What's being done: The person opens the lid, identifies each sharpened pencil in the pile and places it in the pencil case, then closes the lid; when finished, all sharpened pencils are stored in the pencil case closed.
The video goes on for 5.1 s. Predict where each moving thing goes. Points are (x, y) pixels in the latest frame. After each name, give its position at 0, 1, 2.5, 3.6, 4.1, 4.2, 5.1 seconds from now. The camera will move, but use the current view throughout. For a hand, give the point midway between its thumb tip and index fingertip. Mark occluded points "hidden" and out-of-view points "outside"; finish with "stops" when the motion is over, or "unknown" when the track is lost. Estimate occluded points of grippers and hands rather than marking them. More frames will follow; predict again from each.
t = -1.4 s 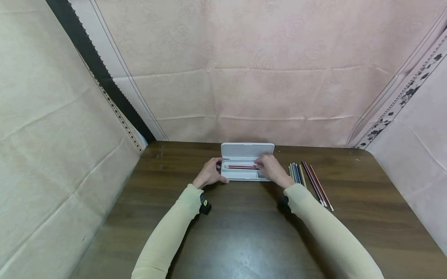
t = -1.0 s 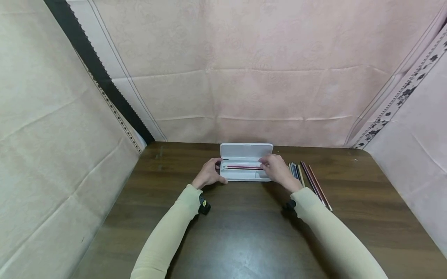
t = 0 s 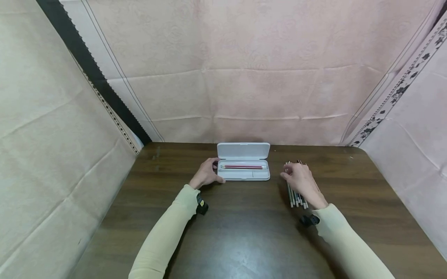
dark blue pencil: hidden (297, 184) (296, 181) (290, 173) (279, 173) (276, 171) (255, 166)
right hand: (280, 171) (295, 186) (298, 192) (292, 184) (283, 180) (281, 179) (266, 169)

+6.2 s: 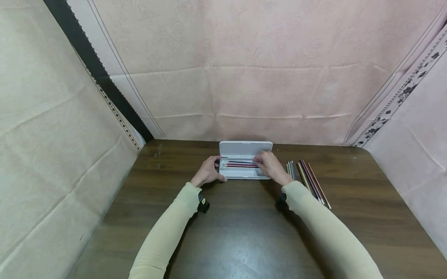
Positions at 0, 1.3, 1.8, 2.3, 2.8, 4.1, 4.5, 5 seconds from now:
light blue pencil: (294, 172) (294, 172) (294, 172) (294, 172) (294, 172) (294, 172) (294, 172) (301, 184)
right hand: (253, 162) (251, 163) (251, 163) (252, 161) (258, 160) (288, 178) (293, 183) (294, 185)

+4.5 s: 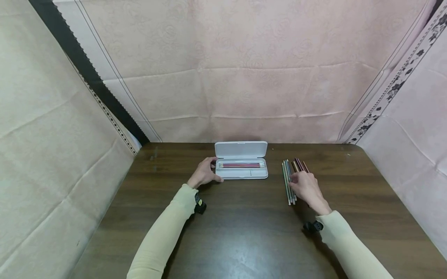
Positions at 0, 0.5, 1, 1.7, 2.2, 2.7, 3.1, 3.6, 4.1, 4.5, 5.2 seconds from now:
light blue pencil: (291, 181) (291, 181) (292, 181) (292, 180) (294, 179) (291, 175) (285, 173) (274, 172) (260, 167) (251, 166) (244, 162)
right hand: (289, 181) (290, 183) (292, 184) (294, 188) (295, 186) (293, 184) (289, 183) (282, 181) (271, 173) (263, 170) (255, 164)

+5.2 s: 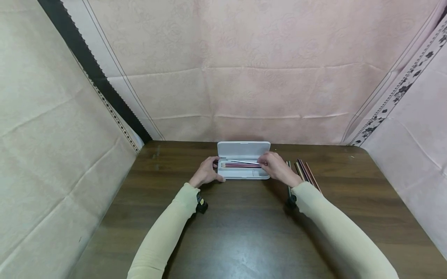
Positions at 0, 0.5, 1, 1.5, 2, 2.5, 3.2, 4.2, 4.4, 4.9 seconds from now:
right hand: (258, 164) (253, 162) (250, 162) (251, 161) (251, 162) (252, 162) (265, 160) (282, 176) (285, 180) (287, 186)

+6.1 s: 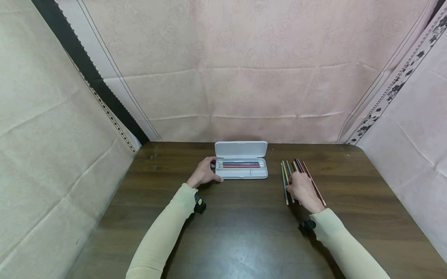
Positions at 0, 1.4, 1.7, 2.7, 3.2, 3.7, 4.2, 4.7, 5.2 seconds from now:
yellow pencil: (288, 181) (277, 175) (265, 172) (244, 165) (240, 164) stops
right hand: (290, 188) (280, 184) (272, 180) (253, 169) (248, 166) (247, 166) (247, 164) (256, 160) (270, 167)

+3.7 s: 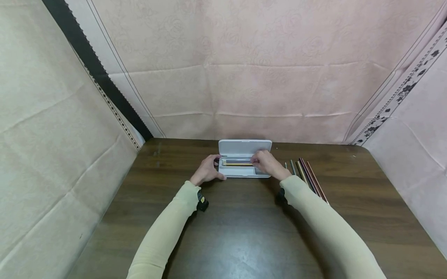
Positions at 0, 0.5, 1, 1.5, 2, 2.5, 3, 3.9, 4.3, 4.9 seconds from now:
teal pencil: (286, 167) (286, 167) (286, 167) (286, 167) (286, 167) (286, 167) (289, 185) (285, 177) (277, 176) (258, 166)
right hand: (250, 165) (251, 163) (260, 159) (274, 167) (284, 183) (287, 189) (287, 189) (286, 184) (280, 180) (267, 169)

